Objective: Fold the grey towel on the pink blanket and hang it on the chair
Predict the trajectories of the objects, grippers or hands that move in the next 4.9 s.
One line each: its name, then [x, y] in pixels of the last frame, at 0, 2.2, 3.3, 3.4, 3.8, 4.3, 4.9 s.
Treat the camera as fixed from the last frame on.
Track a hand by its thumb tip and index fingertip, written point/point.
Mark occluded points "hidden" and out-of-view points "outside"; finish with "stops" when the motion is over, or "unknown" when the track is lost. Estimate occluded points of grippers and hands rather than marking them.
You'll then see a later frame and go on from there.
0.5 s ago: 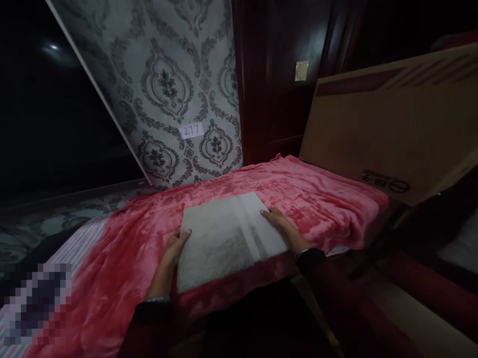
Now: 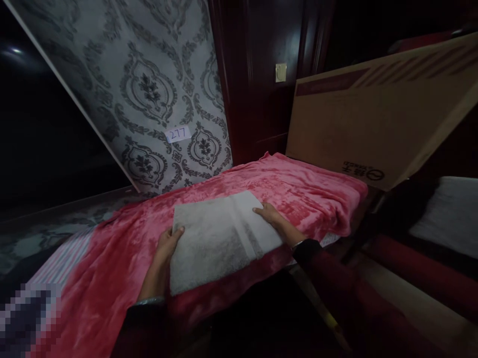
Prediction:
folded grey towel: [218, 238] outside outside outside outside outside outside
left hand: [187, 227]/[184, 229] outside outside outside/[477, 158] outside outside outside
right hand: [252, 210]/[254, 209] outside/[475, 257] outside outside outside unknown

